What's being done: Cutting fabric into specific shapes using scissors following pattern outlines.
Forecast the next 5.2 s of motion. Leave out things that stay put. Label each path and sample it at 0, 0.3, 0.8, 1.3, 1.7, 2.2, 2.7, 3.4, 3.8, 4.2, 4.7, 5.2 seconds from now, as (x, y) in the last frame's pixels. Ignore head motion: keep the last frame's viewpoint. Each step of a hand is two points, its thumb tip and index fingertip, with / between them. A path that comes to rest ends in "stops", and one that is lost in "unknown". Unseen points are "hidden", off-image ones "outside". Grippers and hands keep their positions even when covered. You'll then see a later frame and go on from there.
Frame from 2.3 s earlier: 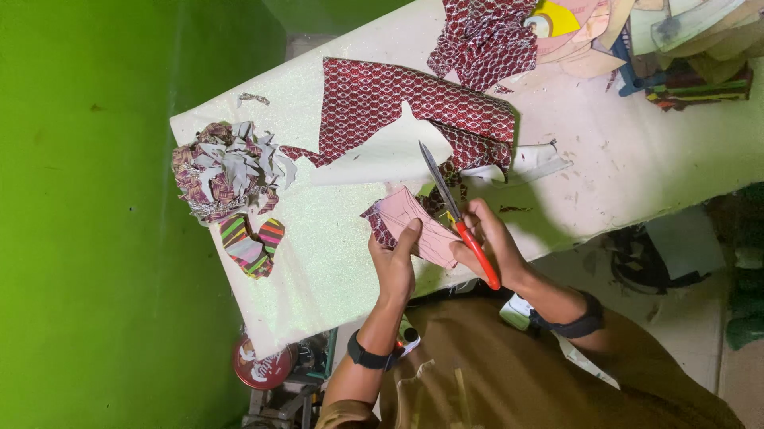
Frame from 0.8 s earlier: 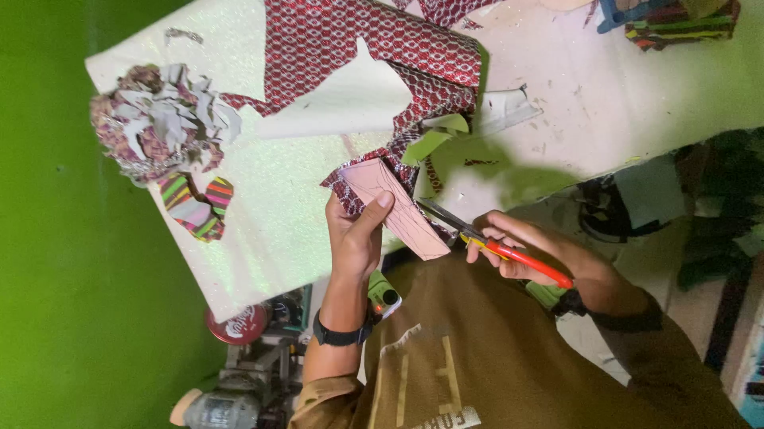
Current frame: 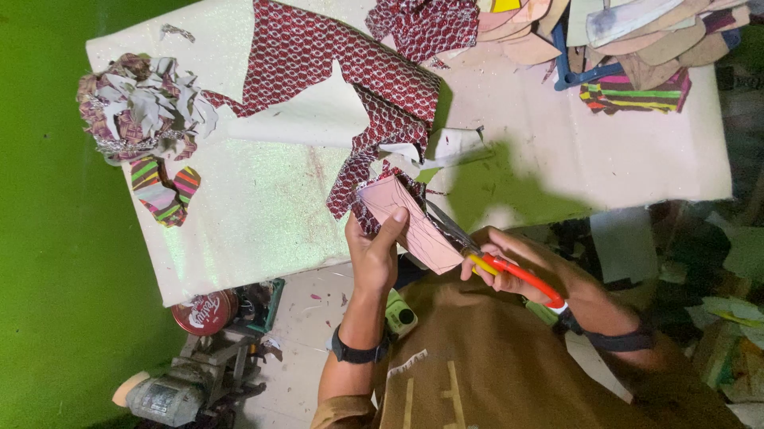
scissors with orange and yellow handles: (477, 255) (479, 242) (471, 239) (467, 238) (467, 238) (468, 240) (466, 244) (464, 239) (464, 239) (462, 236) stops
curved pink pattern template: (412, 225) (423, 219) (419, 213) (419, 214) (416, 215) (420, 221) (422, 228) (424, 226) (425, 226) (425, 227) (432, 232) (430, 231)
left hand: (400, 212)/(392, 193) (408, 208)/(400, 195) (404, 201)/(398, 189) (406, 201)/(400, 195) (403, 203)/(396, 194) (405, 209)/(397, 197) (407, 216)/(400, 200) (409, 212)/(404, 202) (410, 211)/(403, 201) (410, 214)/(404, 202) stops
right hand: (496, 232)/(472, 270) (480, 259)/(472, 243) (464, 259)/(464, 235) (462, 257)/(458, 230) (460, 261)/(465, 227) (461, 266)/(468, 232) (460, 271)/(454, 231) (462, 274)/(453, 226) (465, 275)/(448, 225) (463, 276)/(456, 228) (471, 285)/(458, 229) (470, 284)/(461, 223)

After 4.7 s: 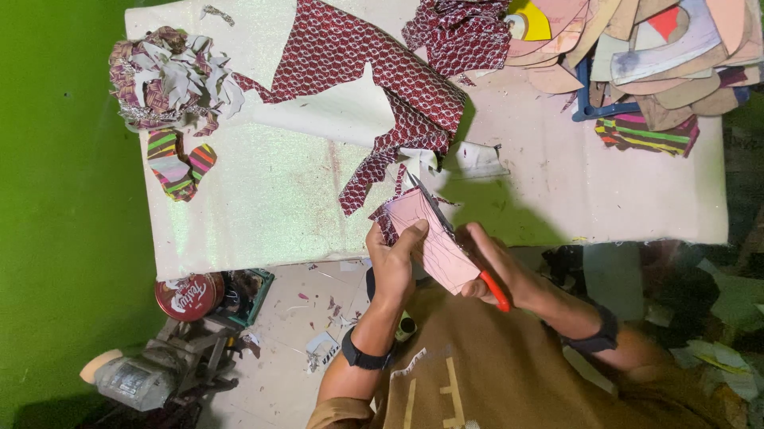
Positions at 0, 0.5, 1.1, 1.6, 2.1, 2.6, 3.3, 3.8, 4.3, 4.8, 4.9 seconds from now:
scissors with orange and yellow handles: (460, 245) (460, 245) (474, 211) (461, 191) (432, 204) (396, 179) (404, 193) (414, 197) (363, 195) stops
curved pink pattern template: (433, 241) (432, 239) (413, 233) (361, 212) (332, 213) (288, 202) (277, 222) (285, 218) (301, 218) (337, 194) (359, 182)
small maroon patterned fabric piece: (384, 222) (384, 222) (369, 220) (317, 210) (331, 195) (253, 189) (262, 188) (273, 180) (305, 177) (326, 166) (326, 162)
left hand: (421, 224)/(416, 209) (420, 223)/(414, 209) (400, 218)/(395, 209) (342, 202)/(336, 189) (311, 201)/(314, 189) (279, 189)/(284, 177) (281, 215)/(283, 190) (290, 208)/(296, 183) (307, 216)/(318, 186) (300, 189)/(312, 181) (302, 196)/(313, 185)
right hand: (465, 294)/(457, 242) (464, 294)/(461, 237) (467, 250)/(472, 215) (458, 210)/(475, 191) (400, 229)/(402, 195) (341, 201)/(361, 172) (376, 207)/(381, 186) (380, 206)/(384, 183) (339, 206)/(343, 182) (371, 189)/(364, 174) (385, 177)/(382, 165)

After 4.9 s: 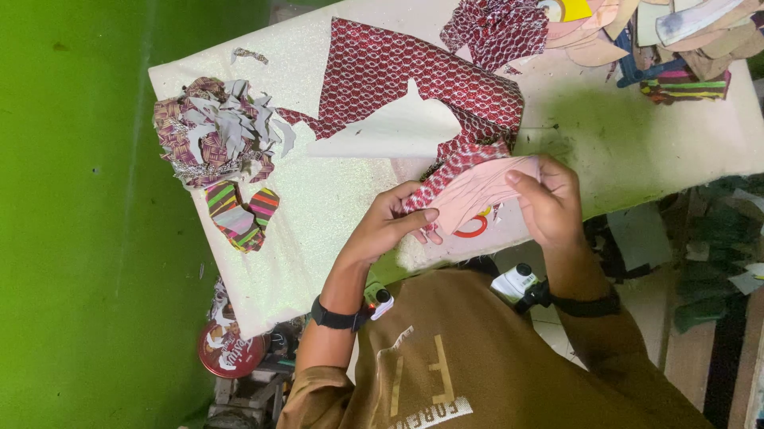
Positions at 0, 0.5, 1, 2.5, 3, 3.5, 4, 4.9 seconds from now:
curved pink pattern template: (481, 189) (504, 203) (513, 199) (690, 151) (663, 154) (646, 157) (646, 159) (629, 164)
small maroon patterned fabric piece: (448, 176) (504, 166) (484, 175) (706, 117) (680, 119) (662, 122) (664, 127) (658, 132)
left hand: (435, 215)/(440, 201) (435, 187)/(439, 198) (454, 211)/(463, 204) (609, 170)/(615, 159) (579, 181)/(600, 167) (557, 193)/(576, 169) (600, 179)/(596, 168) (587, 172)/(579, 174)
right hand: (509, 179)/(505, 169) (541, 193)/(549, 164) (551, 188)/(555, 160) (753, 150)/(736, 134) (720, 149)/(702, 134) (703, 150)/(685, 140) (701, 153)/(678, 148) (678, 163)/(673, 161)

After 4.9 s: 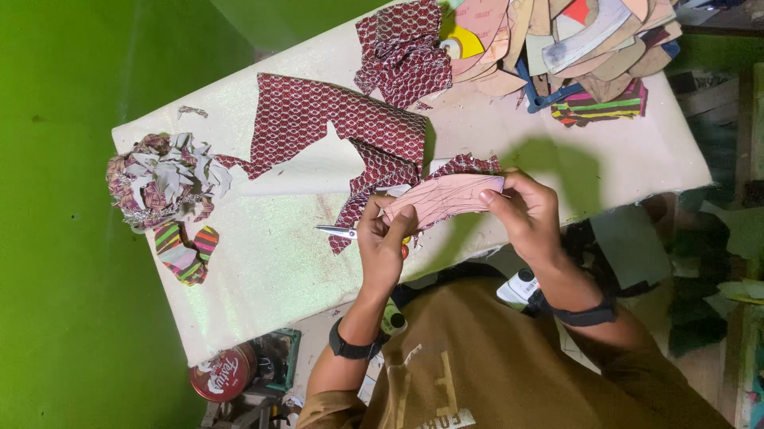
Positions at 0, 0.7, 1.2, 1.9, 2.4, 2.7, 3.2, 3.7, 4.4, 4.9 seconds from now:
curved pink pattern template: (443, 198) (442, 197) (442, 198) (439, 197) (439, 197) (439, 197) (434, 201) (431, 216) (438, 224) (430, 210)
small maroon patterned fabric piece: (462, 167) (461, 165) (459, 166) (458, 166) (458, 166) (458, 165) (454, 170) (453, 189) (465, 209) (461, 199)
left hand: (406, 208)/(402, 210) (407, 209)/(401, 207) (407, 210)/(400, 210) (405, 211)/(398, 205) (406, 212)/(399, 205) (406, 210)/(400, 205) (396, 211)/(388, 207) (395, 214)/(386, 210) (410, 214)/(404, 210) (419, 212)/(418, 198)
right hand: (486, 194)/(483, 192) (501, 185)/(492, 181) (502, 185)/(493, 183) (499, 184)/(499, 177) (498, 182)/(500, 174) (497, 183)/(499, 174) (488, 189)/(502, 172) (487, 208)/(490, 170) (460, 229)/(458, 219) (453, 217)/(453, 209)

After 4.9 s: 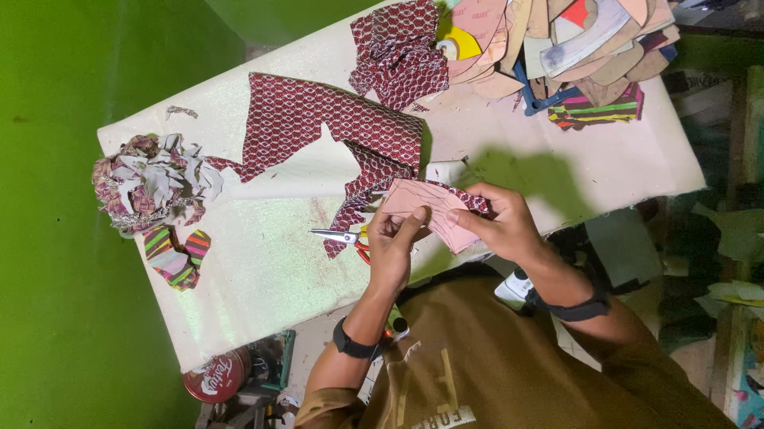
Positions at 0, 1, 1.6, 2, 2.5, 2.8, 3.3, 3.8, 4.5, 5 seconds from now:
small maroon patterned fabric piece: (462, 198) (455, 196) (458, 200) (465, 201) (462, 200) (462, 195) (455, 189) stops
left hand: (420, 211)/(418, 196) (415, 212)/(400, 195) (401, 210)/(396, 202) (404, 222)/(397, 216) (410, 225)/(401, 217) (411, 224)/(394, 212) (400, 220)/(375, 200) (397, 223)/(367, 194) (399, 221)/(372, 194) (400, 220)/(380, 199)
right hand: (454, 216)/(454, 208) (446, 214)/(448, 206) (451, 223)/(453, 216) (466, 225)/(460, 212) (468, 224)/(465, 215) (470, 219)/(473, 213) (482, 223)/(474, 200) (483, 220)/(475, 204) (484, 217)/(478, 208) (481, 212)/(480, 189)

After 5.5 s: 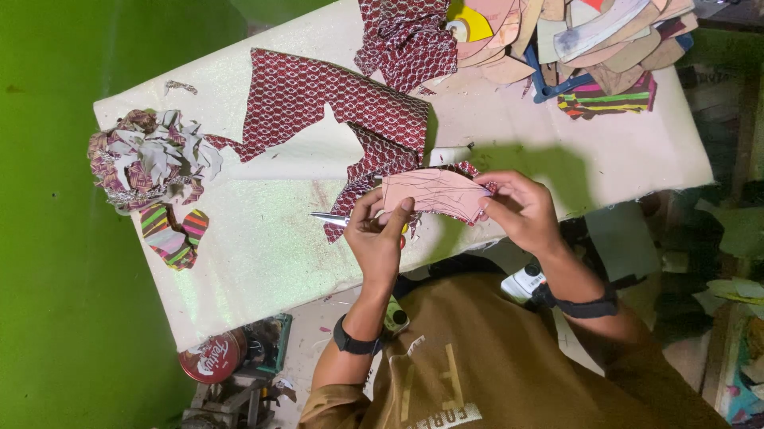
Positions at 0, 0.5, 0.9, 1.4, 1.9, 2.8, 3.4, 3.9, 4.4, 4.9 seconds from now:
curved pink pattern template: (436, 192) (436, 197) (436, 197) (435, 197) (431, 198) (450, 201) (442, 197) (431, 194) (429, 195) (423, 191)
left hand: (407, 203)/(390, 191) (399, 199)/(390, 195) (398, 200)/(385, 196) (395, 199)/(383, 194) (388, 199)/(378, 194) (396, 202)/(385, 199) (399, 202)/(385, 198) (389, 199)/(377, 194) (385, 196)/(380, 184) (427, 214)/(419, 182)
right hand: (483, 202)/(477, 181) (484, 205)/(480, 186) (484, 206)/(481, 186) (482, 207)/(479, 188) (477, 208)/(474, 187) (497, 216)/(462, 183) (473, 207)/(462, 183) (470, 205)/(462, 195) (469, 206)/(460, 197) (463, 202)/(454, 194)

